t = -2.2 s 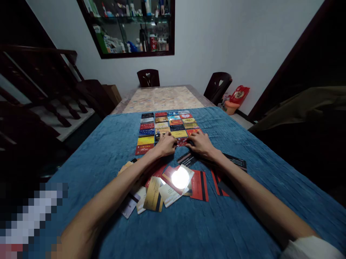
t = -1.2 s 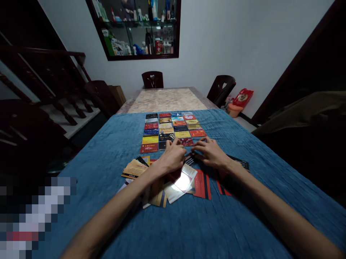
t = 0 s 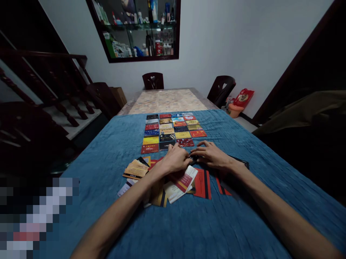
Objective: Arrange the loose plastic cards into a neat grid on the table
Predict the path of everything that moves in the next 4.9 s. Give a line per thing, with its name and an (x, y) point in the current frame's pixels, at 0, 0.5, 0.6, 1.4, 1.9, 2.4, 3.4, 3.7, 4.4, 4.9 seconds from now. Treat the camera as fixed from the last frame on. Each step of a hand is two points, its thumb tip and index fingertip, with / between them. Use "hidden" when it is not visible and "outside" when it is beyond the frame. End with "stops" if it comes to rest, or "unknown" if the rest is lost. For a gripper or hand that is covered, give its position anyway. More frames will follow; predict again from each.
black card with white text: (191, 158) (192, 155) (193, 154) (191, 152) (191, 147) (193, 148) (188, 150) (188, 152) (188, 149) (187, 147)
left hand: (191, 160)/(187, 163) (193, 159)/(188, 161) (192, 157)/(189, 159) (183, 150)/(187, 152) (183, 147)/(186, 147) (183, 152)/(186, 152) (185, 152)/(189, 152) (182, 149)/(186, 149) (179, 146)/(183, 145) (178, 145)/(181, 141)
right hand: (198, 159)/(189, 156) (196, 155)/(192, 153) (196, 153)/(193, 152) (199, 151)/(191, 145) (199, 150)/(195, 144) (200, 146)/(199, 146) (191, 150)/(189, 151) (193, 153)/(188, 147) (195, 152)/(190, 142) (194, 151)/(189, 140)

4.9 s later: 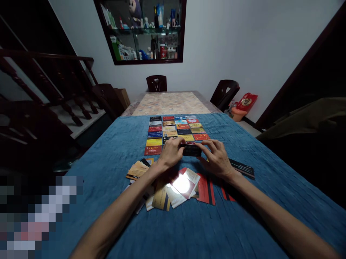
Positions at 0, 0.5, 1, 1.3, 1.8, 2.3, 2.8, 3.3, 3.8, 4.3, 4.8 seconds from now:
black card with white text: (191, 150) (186, 144) (178, 139) (174, 139) (166, 132) (159, 120) (156, 116) (155, 117) stops
left hand: (182, 147)/(185, 144) (177, 147)/(182, 140) (167, 144)/(173, 133) (165, 144)/(170, 133) (158, 137)/(163, 128) (153, 125)/(156, 117) (151, 119)/(152, 115) (150, 120)/(153, 119) (151, 121)/(153, 120) (152, 122)/(154, 119) (149, 120)/(153, 119)
right hand: (198, 155)/(193, 143) (193, 149)/(189, 137) (183, 144)/(181, 133) (180, 143)/(177, 133) (171, 137)/(168, 127) (167, 124)/(162, 118) (163, 118)/(159, 115) stops

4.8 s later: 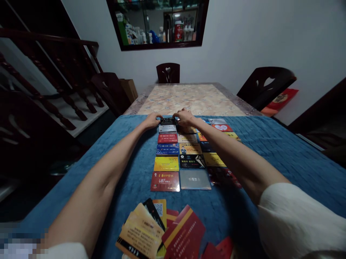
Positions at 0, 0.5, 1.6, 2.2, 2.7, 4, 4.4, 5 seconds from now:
gold VIP card with black stripe: (139, 233) (139, 233) (139, 233) (148, 230) (153, 225) (159, 213) (160, 211) (163, 205)
left hand: (159, 122)/(164, 120) (164, 127)/(166, 128) (157, 181)/(165, 182) (154, 230)/(156, 221) (141, 256)/(150, 225) (144, 223)/(146, 222) (142, 223)/(149, 218) (145, 217)/(151, 215)
right hand: (179, 122)/(172, 118) (181, 123)/(178, 124) (146, 258)/(148, 228) outside/(157, 240) outside/(159, 244) (170, 222)/(168, 224) (175, 221)/(171, 220) (174, 221)/(165, 200)

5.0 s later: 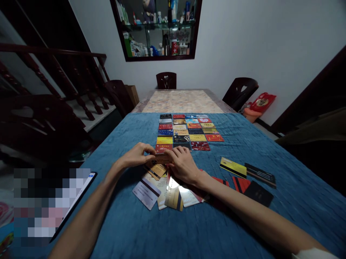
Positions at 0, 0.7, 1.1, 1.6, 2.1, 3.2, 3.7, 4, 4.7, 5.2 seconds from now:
gold VIP card with black stripe: (163, 158) (166, 152) (170, 146) (179, 138) (183, 129) (182, 131) stops
left hand: (154, 157)/(156, 159) (157, 151)/(160, 149) (161, 148)/(165, 140) (171, 143)/(177, 132) (177, 133)/(179, 127) (176, 134)/(176, 134) (175, 134)/(177, 135) (175, 134)/(177, 135) (177, 133)/(179, 133) (174, 143)/(174, 146)
right hand: (169, 163)/(164, 152) (173, 154)/(168, 147) (178, 151)/(173, 141) (185, 144)/(182, 132) (188, 134)/(187, 128) (188, 134)/(186, 133) (188, 134)/(186, 134) (188, 135)/(187, 134) (188, 134)/(186, 135) (183, 150)/(179, 150)

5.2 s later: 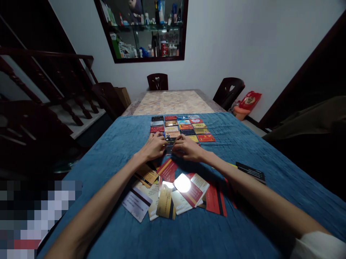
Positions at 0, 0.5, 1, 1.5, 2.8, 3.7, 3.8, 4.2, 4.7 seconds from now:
glossy red card with white text: (167, 169) (167, 169) (173, 167) (175, 163) (177, 152) (176, 153) stops
left hand: (165, 147)/(166, 150) (166, 160)/(164, 164) (172, 170)/(169, 170) (170, 168)/(167, 171) (165, 159)/(172, 160) (174, 156)/(175, 156) (173, 156)/(174, 156) (168, 159)/(172, 158) (164, 153)/(170, 151)
right hand: (175, 154)/(171, 154) (174, 169)/(165, 166) (178, 172)/(173, 165) (180, 166)/(178, 166) (185, 150)/(182, 150) (175, 156)/(175, 155) (177, 155)/(175, 154) (181, 157)/(176, 154) (180, 159)/(175, 148)

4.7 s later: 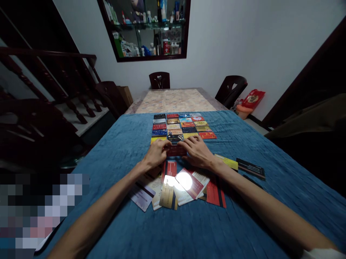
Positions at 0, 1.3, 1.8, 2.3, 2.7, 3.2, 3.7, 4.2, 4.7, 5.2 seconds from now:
glossy red card with white text: (176, 150) (174, 145) (167, 136) (162, 127) stops
left hand: (166, 149)/(172, 147) (166, 151)/(171, 140) (160, 141)/(164, 134) (155, 131)/(158, 127) (154, 129)/(156, 127) (154, 129)/(156, 129) (154, 130)/(157, 129) (154, 130)/(157, 129) (154, 129)/(157, 129) (155, 127)/(157, 129)
right hand: (182, 155)/(177, 144) (179, 151)/(176, 139) (174, 142)/(170, 132) (167, 131)/(166, 126) (165, 128)/(164, 124) (165, 128)/(165, 127) (165, 129)/(164, 128) (165, 129)/(164, 128) (165, 129)/(165, 126) (172, 126)/(170, 127)

